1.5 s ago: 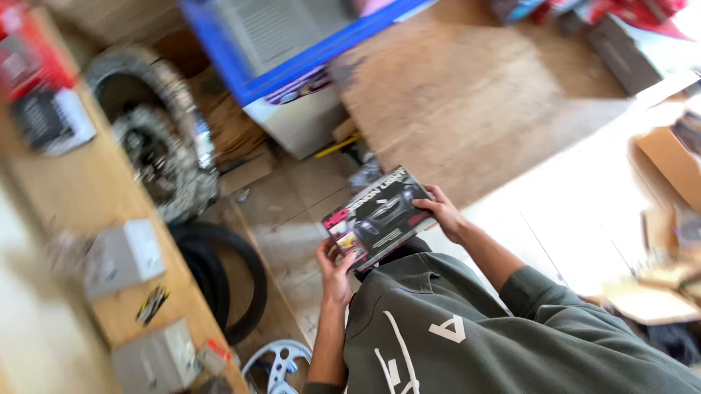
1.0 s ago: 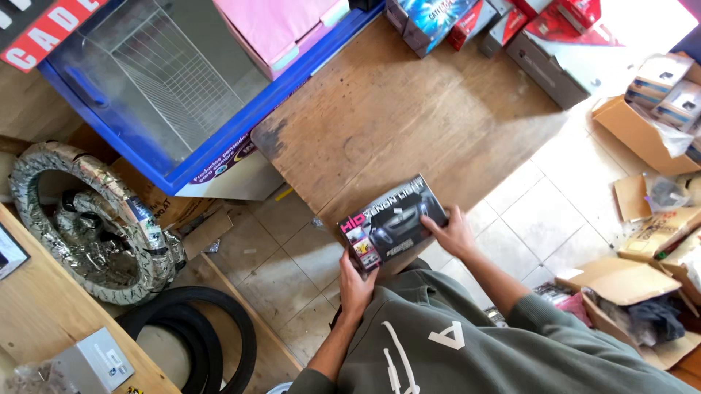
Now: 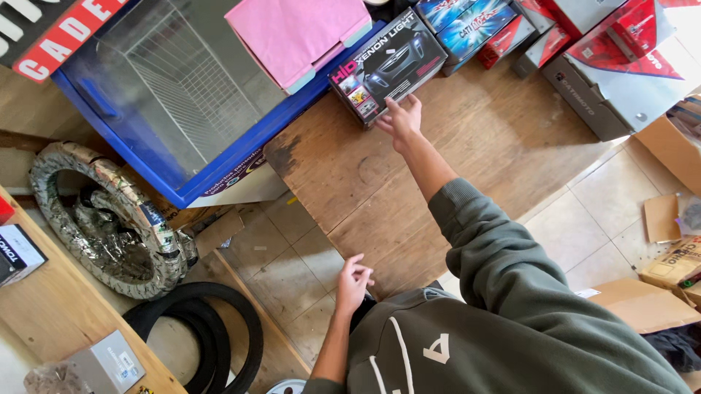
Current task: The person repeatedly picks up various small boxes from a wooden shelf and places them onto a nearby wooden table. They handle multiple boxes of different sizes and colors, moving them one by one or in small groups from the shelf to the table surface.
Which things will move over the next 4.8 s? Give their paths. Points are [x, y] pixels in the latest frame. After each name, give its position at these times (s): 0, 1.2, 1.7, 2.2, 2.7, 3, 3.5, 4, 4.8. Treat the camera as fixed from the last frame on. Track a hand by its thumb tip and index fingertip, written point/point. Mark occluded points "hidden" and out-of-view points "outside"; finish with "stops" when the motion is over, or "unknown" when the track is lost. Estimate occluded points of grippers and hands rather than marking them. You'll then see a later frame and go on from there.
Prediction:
black HID xenon light box: [388, 67] hidden hidden hidden hidden [373, 65] stops
black HID xenon light box: hidden outside outside outside [26, 296] [254, 250] [394, 162] [429, 85] [406, 28]
black HID xenon light box: hidden outside outside outside hidden hidden hidden [444, 125] [429, 110]
left hand: [370, 270]/[366, 253] outside outside outside outside [193, 296]/[196, 263] [338, 195]/[336, 180] [380, 127]/[366, 115] [402, 283]/[400, 277]
right hand: [387, 98]/[412, 94] outside unknown

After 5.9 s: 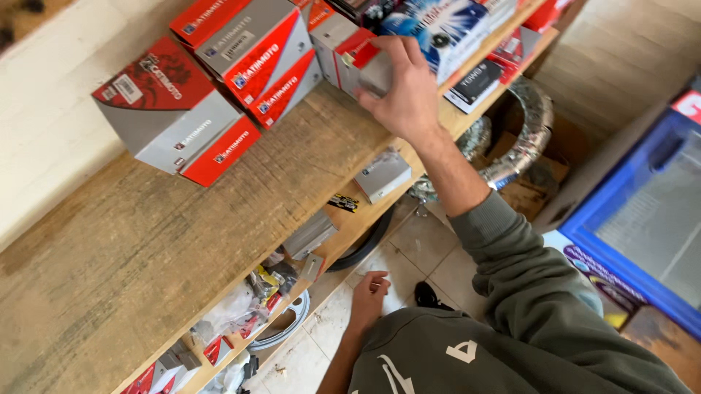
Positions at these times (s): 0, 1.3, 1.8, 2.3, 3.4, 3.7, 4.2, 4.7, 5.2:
small red box: [355, 53] [395, 298] hidden hidden [409, 235] [409, 245] [407, 282] [456, 379] outside
small grey-white box: [378, 74] [413, 335] hidden hidden [428, 268] [423, 281] [402, 318] outside outside
small orange and grey boxes: [326, 38] [340, 51] [327, 52] [359, 69] [358, 90] [364, 92] [507, 203] outside outside
left hand: [383, 283]/[386, 274] [363, 292]/[400, 278] unknown
right hand: [355, 87]/[375, 38] [337, 74]/[285, 16] [341, 59]/[258, 15] [388, 75]/[311, 41] [372, 128]/[319, 60] [393, 119]/[342, 91] [500, 249]/[499, 193] outside outside

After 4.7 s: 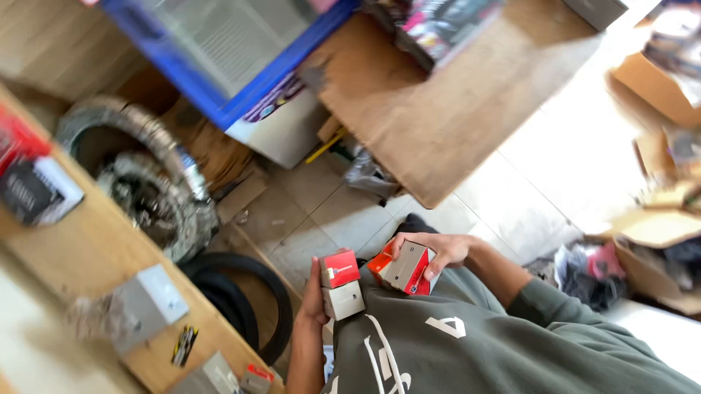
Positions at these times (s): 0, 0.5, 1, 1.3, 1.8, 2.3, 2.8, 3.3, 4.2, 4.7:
small red box: [338, 268] [443, 173] [490, 130] [502, 111] [501, 106] [554, 17] outside outside outside outside
small grey-white box: [344, 300] [444, 201] [502, 155] [516, 136] [518, 130] [542, 42] [529, 12] outside [527, 12] [528, 14]
small orange and grey boxes: [403, 266] [517, 145] outside outside outside stops
left hand: [314, 258]/[347, 253] [426, 159]/[451, 178] [469, 124]/[500, 131] [478, 107]/[511, 112] [484, 97]/[508, 104] outside/[525, 27] outside outside [526, 24]/outside [527, 28]/outside
right hand: [428, 276]/[398, 255] [520, 164]/[504, 139] outside outside [512, 3]/outside [551, 28]/outside outside outside outside outside

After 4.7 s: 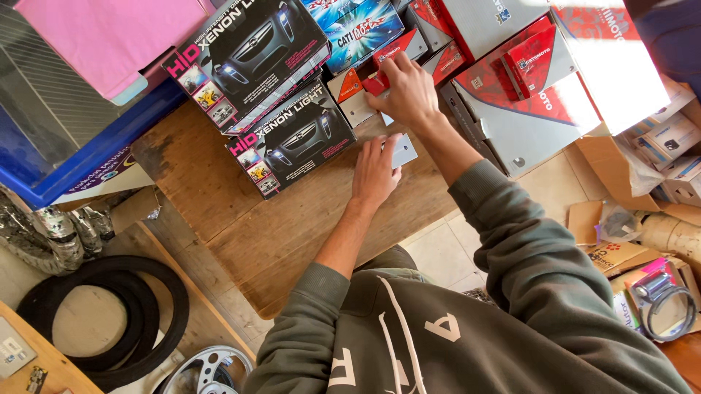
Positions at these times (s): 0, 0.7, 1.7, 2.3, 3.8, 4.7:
small red box: [377, 83] [375, 96] [370, 75] [375, 81] [360, 78] hidden
small grey-white box: [402, 150] [394, 150] [394, 150] [394, 150] [377, 90] [366, 78]
left hand: [394, 170]/[399, 134] [364, 128]/[361, 76] [362, 123]/[354, 80] [371, 165]/[356, 147] [258, 206]/[240, 209] [275, 237]/[240, 227]
right hand: [367, 93]/[386, 74] [375, 115]/[383, 77] [363, 97]/[374, 66] [367, 102]/[377, 54] [362, 120]/[388, 74] [329, 196]/[348, 176]

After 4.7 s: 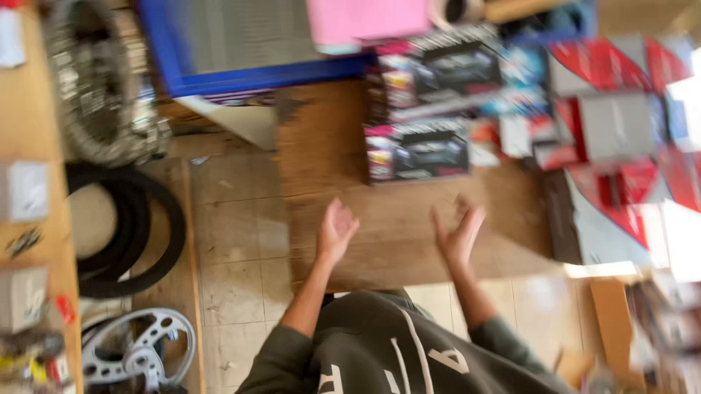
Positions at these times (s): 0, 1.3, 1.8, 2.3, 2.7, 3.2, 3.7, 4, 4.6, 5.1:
red and grey Catimoto box: hidden outside outside outside [53, 262] [192, 269] [256, 273] [266, 315] [293, 342] [395, 302]
red Catimoto box: hidden outside outside outside [97, 190] [314, 252] [408, 257] [408, 273] [497, 227] [550, 190]
left hand: [356, 222]/[328, 199] outside outside outside [127, 278]/[119, 255] [200, 286]/[200, 266] [244, 290]/[248, 263] [262, 329]/[256, 306] [288, 348]/[281, 341] [357, 320]/[351, 275]
right hand: [433, 208]/[465, 197] outside outside outside [114, 214]/[112, 171] [304, 273]/[334, 262] [386, 270]/[419, 274] [391, 293]/[422, 290] [474, 253]/[507, 240] [419, 319]/[414, 268]

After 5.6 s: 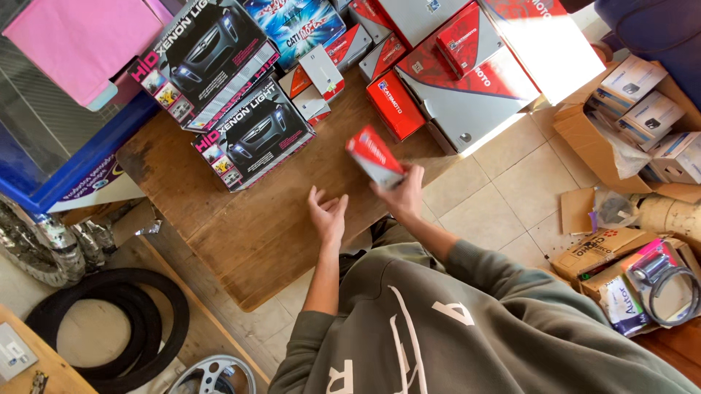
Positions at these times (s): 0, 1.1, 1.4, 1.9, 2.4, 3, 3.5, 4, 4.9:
red and grey Catimoto box: [376, 158] [349, 113] stops
large red and grey Catimoto box: outside outside outside outside outside outside outside [314, 205] [225, 119]
flat red and grey Catimoto box: outside outside outside outside outside outside outside [196, 334] [294, 177]
left hand: [347, 198]/[313, 188] [279, 308]/[283, 311] outside outside outside outside outside [278, 207]/[278, 182] [244, 181]/[216, 173]
right hand: [371, 194]/[394, 171] [266, 298]/[262, 289] [157, 383]/[157, 375] outside outside outside [123, 388]/[117, 355] [337, 197]/[327, 183] [283, 152]/[282, 127]

